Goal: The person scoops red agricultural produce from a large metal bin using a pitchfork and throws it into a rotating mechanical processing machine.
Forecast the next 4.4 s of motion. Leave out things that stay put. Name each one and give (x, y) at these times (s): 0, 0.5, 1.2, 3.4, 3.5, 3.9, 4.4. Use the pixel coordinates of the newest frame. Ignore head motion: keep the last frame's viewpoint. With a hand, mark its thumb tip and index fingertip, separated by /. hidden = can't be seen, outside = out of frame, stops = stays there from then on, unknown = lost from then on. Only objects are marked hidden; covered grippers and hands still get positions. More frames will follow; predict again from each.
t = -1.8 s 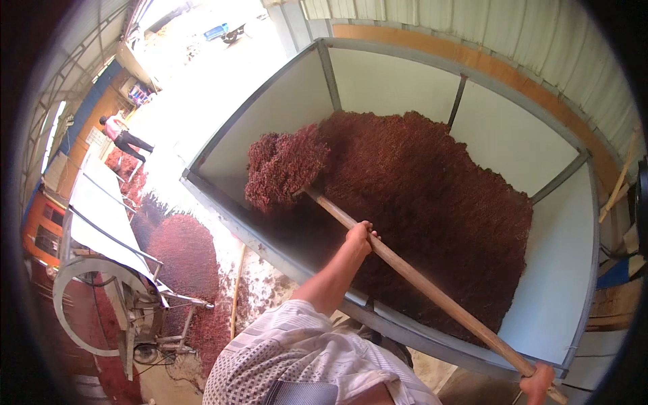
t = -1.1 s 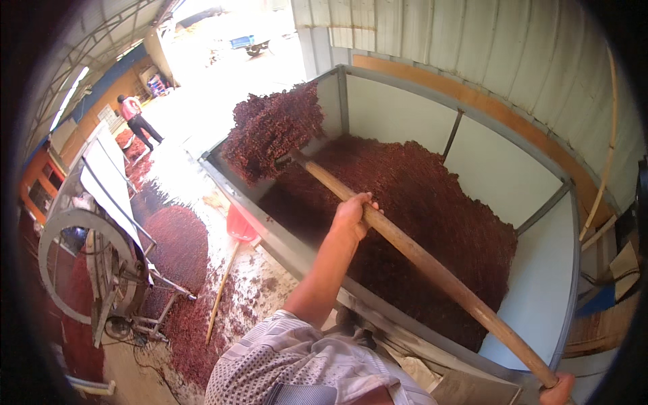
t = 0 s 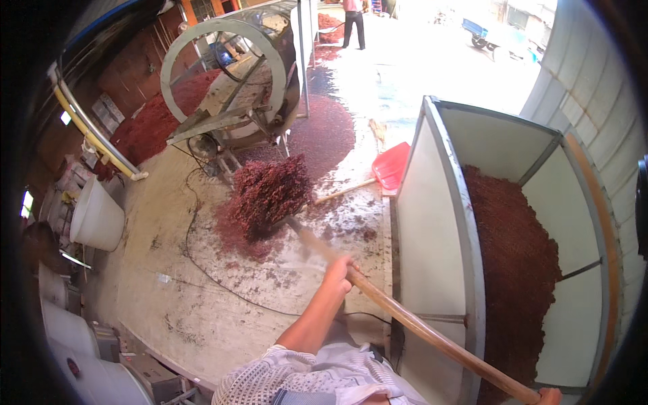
wooden-handled pitchfork: (383, 300) (279, 214) (261, 191) outside outside outside outside
clump of red produce: (269, 194) (187, 105) hidden hidden hidden hidden hidden
left hand: (352, 258)/(350, 259) (244, 165)/(243, 170) (228, 149)/(229, 156) (485, 397)/(479, 399) outside outside outside
right hand: (532, 401)/(539, 394) (451, 355)/(455, 347) (408, 337)/(418, 333) unknown

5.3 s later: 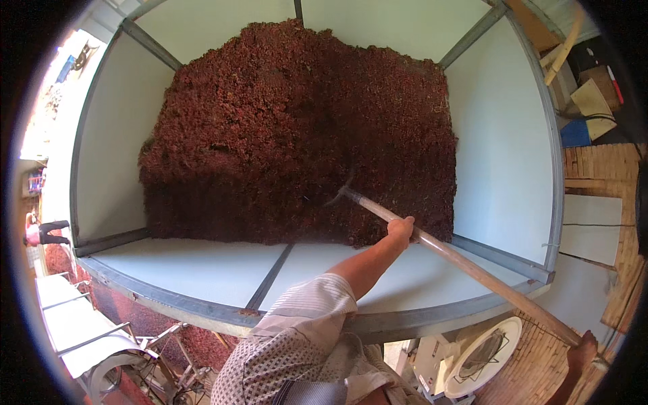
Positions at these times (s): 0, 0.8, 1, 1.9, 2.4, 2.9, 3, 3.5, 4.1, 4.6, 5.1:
wooden-handled pitchfork: (446, 251) (419, 233) (407, 236) (394, 247) (375, 252) (366, 246) (363, 244) (328, 226) (268, 239) (255, 300) (241, 351)
clump of red produce: hidden hidden hidden (228, 139) (222, 118) (199, 106) (189, 108) (152, 107) (75, 152) (54, 305) (148, 396)
left hand: (413, 217)/(410, 224) (376, 193)/(372, 201) (355, 186)/(355, 190) (340, 190)/(341, 194) (316, 178)/(316, 182) (303, 171)/(305, 175) (298, 169)/(300, 173) (264, 158)/(264, 162) (189, 186)/(190, 190) (157, 272)/(160, 273) (201, 345)/(204, 345)
right hand: (583, 347)/(585, 342) (562, 327)/(564, 325) (546, 339)/(548, 336) (527, 351)/(535, 344) (498, 358)/(506, 361) (496, 352)/(503, 354) (497, 350)/(503, 350) (491, 330)/(496, 331) (491, 337)/(493, 335) (530, 298)/(539, 289) (531, 252)/(539, 251)

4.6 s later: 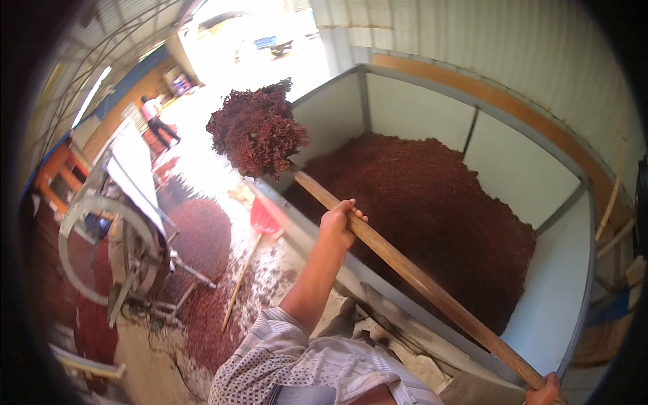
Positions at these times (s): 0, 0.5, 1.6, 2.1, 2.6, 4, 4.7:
wooden-handled pitchfork: (393, 256) (320, 300) (167, 299) (182, 308) (186, 310) (340, 332) (326, 343)
clump of red produce: (257, 130) (180, 255) (90, 264) hidden hidden hidden hidden
left hand: (351, 202)/(352, 203) (286, 276)/(287, 279) (159, 287)/(161, 291) (191, 302)/(193, 304) (198, 305)/(201, 307) (285, 350)/(287, 353) (276, 360)/(278, 361)
right hand: (537, 383)/(547, 377) (549, 322)/(555, 322) (247, 329)/(256, 323) (273, 343)/(281, 341) (279, 347)/(289, 345) (409, 274)/(401, 269) (373, 301)/(363, 298)

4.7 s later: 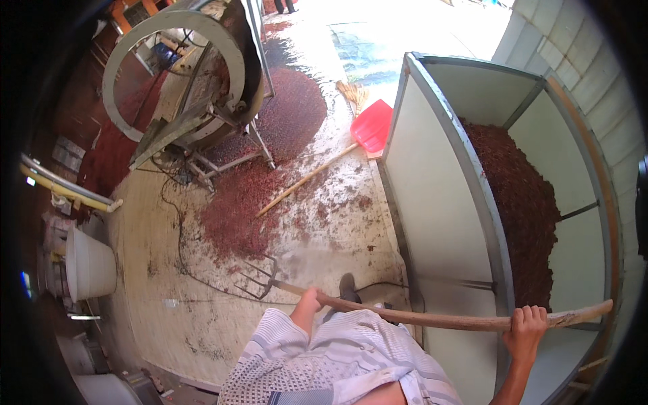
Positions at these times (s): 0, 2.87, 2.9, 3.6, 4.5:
wooden-handled pitchfork: (415, 318) (489, 367) (489, 363) (483, 329) (478, 325)
left hand: (317, 287)/(318, 290) (483, 322)/(477, 325) (482, 317)/(477, 320) (471, 274)/(467, 275) (466, 260)/(465, 259)

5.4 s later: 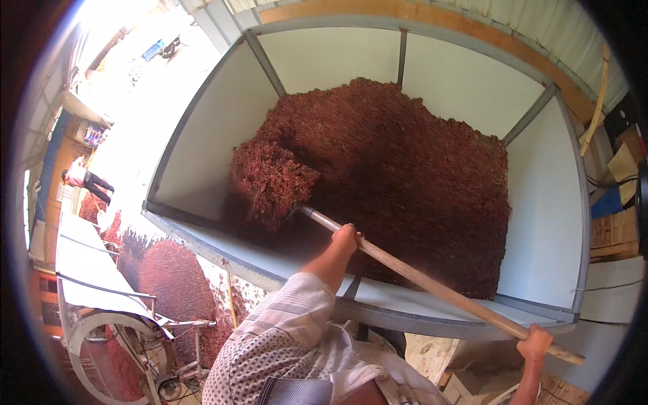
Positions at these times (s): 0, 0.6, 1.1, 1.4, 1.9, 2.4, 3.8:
wooden-handled pitchfork: (410, 273) (384, 248) (349, 257) (310, 297) (286, 350) (204, 390) (286, 383)
clump of red produce: (271, 182) (234, 144) (138, 198) (128, 292) (185, 372) outside hidden
left hand: (352, 228)/(350, 229) (337, 194)/(338, 197) (280, 220)/(282, 223) (250, 289)/(255, 291) (255, 345)/(259, 344) (182, 385)/(186, 386) (218, 380)/(225, 385)
right hand: (528, 339)/(531, 334) (532, 367)/(537, 363) (557, 329)/(565, 330) (553, 288)/(557, 285) (496, 282)/(500, 272) (338, 346)/(338, 336) (410, 343)/(406, 345)

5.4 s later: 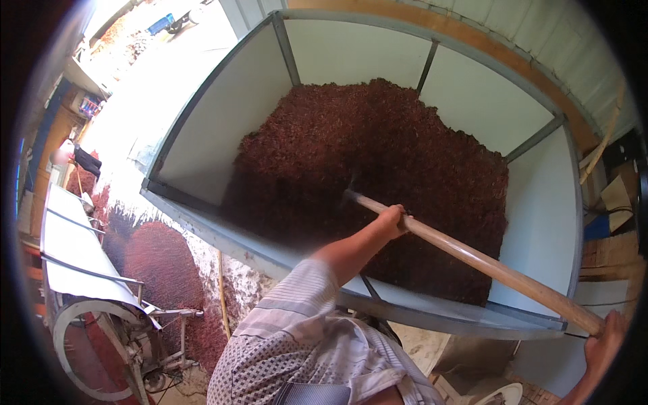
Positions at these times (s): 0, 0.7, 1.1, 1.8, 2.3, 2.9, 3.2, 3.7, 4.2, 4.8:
wooden-handled pitchfork: (461, 251) (386, 188) (384, 226) (382, 233) (391, 235) (421, 255) (357, 294) (273, 353) (190, 392) (262, 393)
clump of red produce: hidden (255, 142) (266, 142) (238, 142) (230, 131) (132, 219) (131, 318) (156, 396) outside hidden
left hand: (404, 207)/(406, 211) (326, 167)/(327, 170) (333, 189)/(333, 194) (339, 194)/(340, 199) (361, 193)/(361, 198) (370, 220)/(371, 220) (308, 282)/(312, 283) (231, 346)/(234, 347) (171, 383)/(174, 382) (162, 389)/(169, 392)
right hand: (604, 334)/(608, 324) (494, 216)/(496, 208) (477, 274)/(481, 267) (496, 301)/(498, 297) (531, 336)/(534, 338) (579, 309)/(584, 310) (568, 278)/(574, 278) (481, 276)/(484, 265) (272, 395)/(274, 382) (383, 361)/(382, 359)

